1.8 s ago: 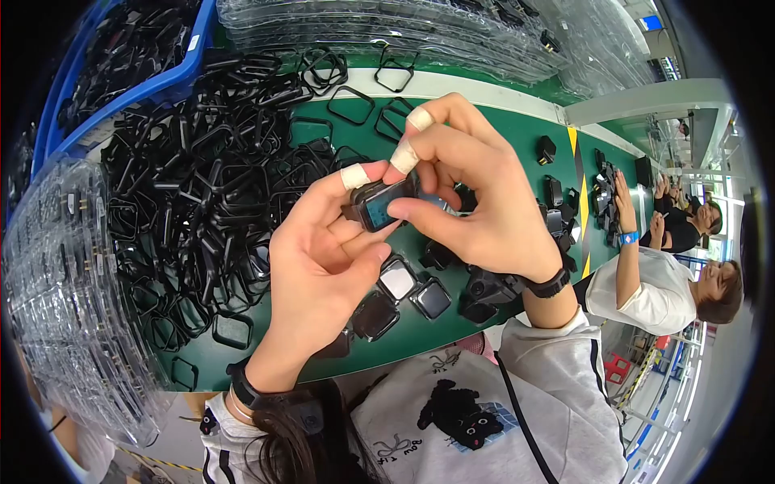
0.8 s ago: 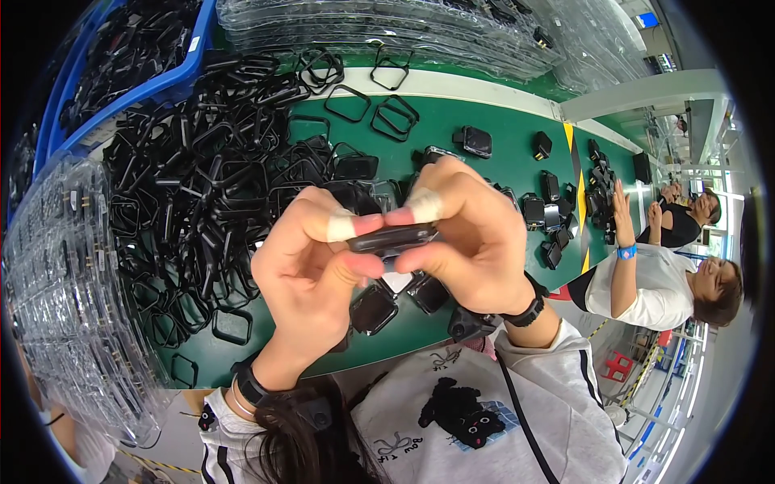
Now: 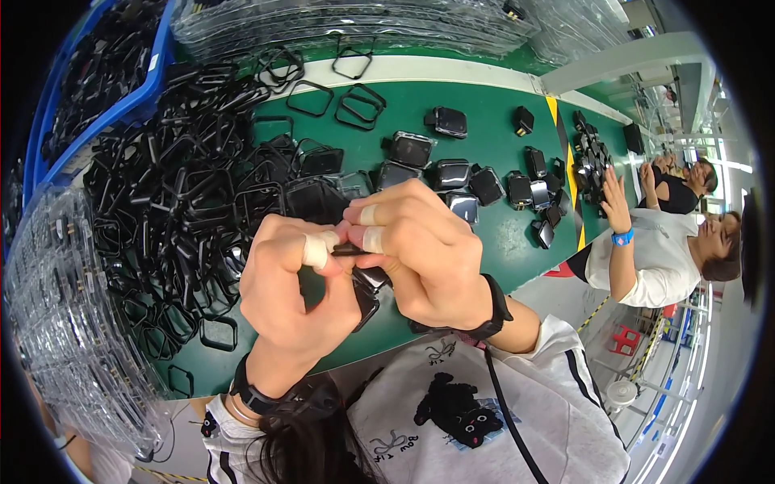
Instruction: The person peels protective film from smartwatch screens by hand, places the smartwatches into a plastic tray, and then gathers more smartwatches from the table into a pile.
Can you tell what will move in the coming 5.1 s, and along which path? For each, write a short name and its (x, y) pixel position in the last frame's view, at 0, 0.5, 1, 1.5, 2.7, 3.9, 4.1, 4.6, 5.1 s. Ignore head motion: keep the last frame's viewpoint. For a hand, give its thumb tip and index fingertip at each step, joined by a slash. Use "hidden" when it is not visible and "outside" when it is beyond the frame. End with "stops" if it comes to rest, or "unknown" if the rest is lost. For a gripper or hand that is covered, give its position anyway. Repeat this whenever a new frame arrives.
smartwatch with light blue display: (350, 249) (484, 239) stops
smartwatch with weather icon display: hidden hidden (386, 237) (291, 183) (240, 157) (291, 191) (293, 193) (338, 201) (356, 212)
black plastic bezel frame: (357, 111) (357, 111) (357, 111) (341, 120) hidden hidden hidden hidden hidden
translucent protective film cover: hidden hidden hidden hidden (310, 184) (398, 276) (397, 292) (382, 255) (358, 214)
left hand: (342, 247)/(320, 246) (372, 257)/(373, 234) (364, 240)/(384, 191) (298, 200)/(272, 153) (242, 179)/(220, 136) (294, 237)/(256, 160) (292, 235)/(258, 163) (330, 243)/(313, 166) (342, 247)/(332, 170)
right hand: (361, 248)/(365, 236) (503, 225)/(513, 200) (441, 220)/(435, 165) (370, 147)/(371, 133) (342, 185)/(332, 168) (396, 291)/(420, 290) (407, 305)/(438, 304) (393, 244)/(388, 221) (377, 210)/(365, 184)

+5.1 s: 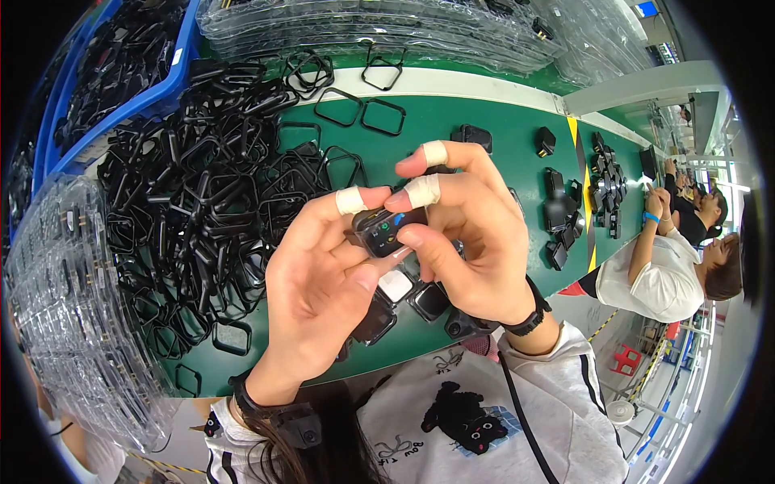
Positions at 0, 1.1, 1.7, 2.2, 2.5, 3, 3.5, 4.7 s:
smartwatch with weather icon display: (387, 227) (367, 236) (431, 273) (528, 239) (528, 239) hidden hidden hidden
black smartwatch with dark screen: (545, 142) (545, 142) (545, 142) (545, 142) (516, 138) (355, 207) (377, 212) (265, 164)
black plastic bezel frame: (383, 116) (383, 116) (383, 116) (383, 116) (383, 116) (384, 101) (371, 209) hidden
translucent protective film cover: (390, 230) (367, 236) (431, 273) (528, 239) (528, 239) hidden hidden hidden
left hand: (373, 264)/(368, 184) (363, 249)/(352, 213) (411, 298)/(364, 238) (376, 257)/(373, 243) (383, 243)/(383, 199) (346, 216)/(356, 195) (375, 234)/(373, 179) (263, 189)/(239, 128)
right hand: (408, 227)/(399, 201) (390, 259)/(392, 219) (437, 278)/(441, 247) (533, 186)/(543, 170) (505, 166)/(504, 129) (405, 131)/(406, 115) (401, 188)/(393, 176) (389, 216)/(374, 215)

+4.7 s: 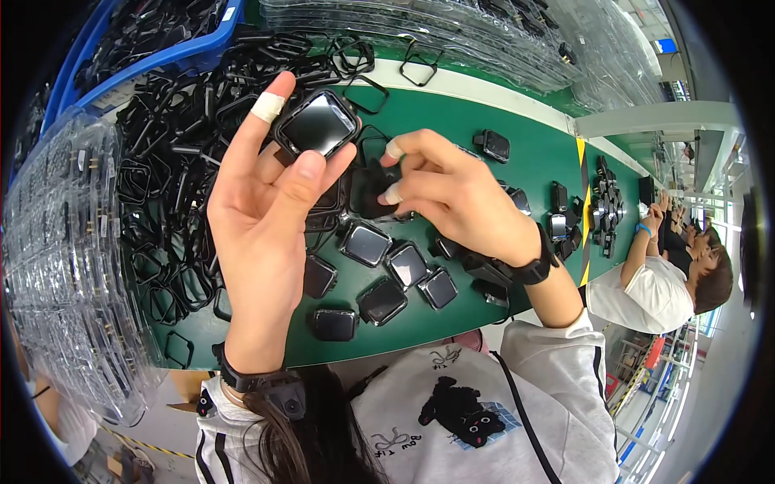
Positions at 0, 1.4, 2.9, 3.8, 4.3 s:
black smartwatch with dark screen: (317, 126) (412, 187) (425, 227) (521, 167) (510, 178)
translucent protective film cover: (378, 194) (413, 211) (424, 229) (520, 167) (510, 178)
left hand: (314, 147)/(291, 90) (411, 233)/(402, 142) (418, 239)/(417, 200) (393, 220)/(396, 179) (420, 237)/(425, 200)
right hand: (412, 202)/(401, 198) (448, 208)/(463, 182) (435, 246)/(445, 206) (524, 165)/(527, 157) (545, 197)/(556, 170)

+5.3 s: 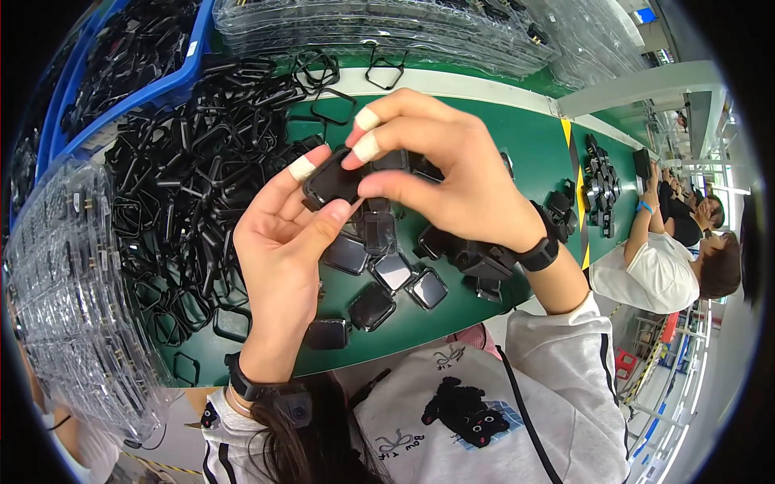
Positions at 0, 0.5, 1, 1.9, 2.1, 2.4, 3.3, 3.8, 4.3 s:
smartwatch with rainbow ring display: (335, 181) (323, 174) (321, 168) (385, 205) (391, 203) (385, 222) (516, 175) (517, 179) (519, 185)
smartwatch with light blue display: hidden hidden hidden hidden hidden hidden hidden (463, 237) (290, 152)
translucent protective film cover: (390, 161) (387, 157) (378, 206) (385, 208) (391, 206) (385, 225) (518, 175) (520, 179) (523, 184)
left hand: (344, 199)/(321, 148) (329, 193)/(304, 139) (324, 195)/(300, 140) (382, 241)/(376, 163) (391, 242)/(378, 165) (379, 237)/(362, 181) (387, 236)/(392, 213) (384, 218)/(405, 182) (268, 169)/(265, 136)
right hand: (375, 186)/(356, 154) (377, 161)/(366, 131) (399, 219)/(377, 172) (415, 205)/(414, 176) (409, 202)/(409, 176) (401, 232)/(400, 201) (524, 184)/(541, 166) (484, 246)/(500, 195) (413, 207)/(401, 197)

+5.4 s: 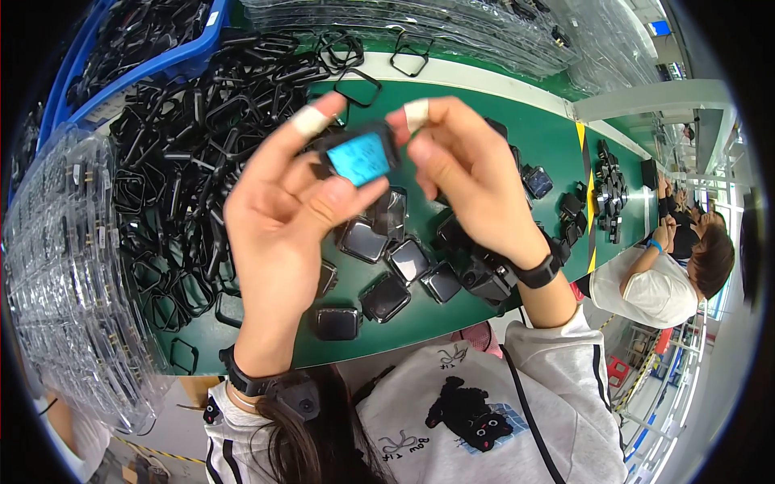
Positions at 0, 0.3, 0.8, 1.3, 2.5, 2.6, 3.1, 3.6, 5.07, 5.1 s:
smartwatch with light blue display: (360, 156) (339, 142) (365, 158) (348, 152) (370, 161) (371, 159) (415, 184) (406, 183) (382, 179) (380, 181)
translucent protective film cover: (387, 208) (386, 205) (394, 199) (376, 188) (392, 219) (389, 219) (413, 181) (401, 184) (376, 182) (374, 184)
left hand: (349, 169)/(324, 106) (326, 159)/(308, 104) (366, 178)/(349, 128) (351, 172)/(327, 124) (364, 182)/(347, 127) (367, 181)/(350, 124) (416, 220)/(397, 137) (407, 206)/(391, 146) (384, 201)/(375, 180) (386, 197)/(375, 174)
right hand: (407, 167)/(386, 140) (413, 218)/(386, 206) (395, 212)/(400, 180) (405, 193)/(417, 169) (410, 249)/(413, 250) (421, 244)/(422, 240) (435, 170)/(447, 161) (421, 181)/(434, 170) (398, 194)/(413, 178) (399, 190)/(411, 168)

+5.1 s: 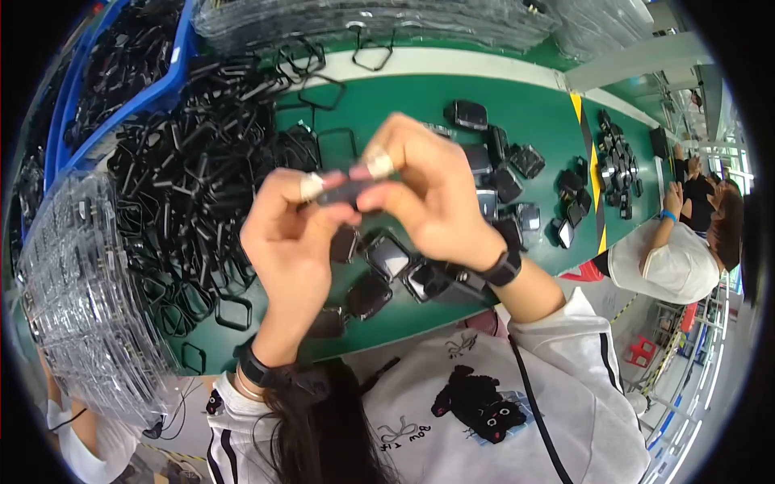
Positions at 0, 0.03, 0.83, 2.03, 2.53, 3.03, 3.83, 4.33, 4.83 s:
smartwatch with light blue display: (349, 190) (346, 192) (366, 195) (404, 246) (385, 250) (376, 146) (387, 154) stops
smartwatch with rainbow ring display: (562, 232) (562, 232) (562, 232) (562, 232) (562, 232) (561, 241) (245, 128) (309, 142) (266, 130)
black plastic bezel frame: (321, 92) (321, 92) (321, 92) (321, 92) (321, 92) (323, 95) (326, 100) (309, 139) (266, 131)
translucent protective film cover: (349, 192) (346, 194) (366, 195) (404, 246) (389, 190) (376, 146) (387, 154) stops
left hand: (353, 211)/(340, 193) (354, 207)/(339, 186) (348, 200)/(327, 173) (408, 261)/(373, 222) (383, 252)/(382, 262) (370, 140)/(354, 132) (224, 126)/(233, 105) (311, 155)/(312, 101) (275, 136)/(257, 89)
right hand: (367, 203)/(377, 185) (368, 199)/(373, 176) (379, 219)/(384, 188) (459, 266)/(453, 242) (409, 262)/(407, 246) (553, 255)/(565, 225) (341, 117)/(343, 102) (361, 157)/(326, 135) (386, 204)/(371, 174)

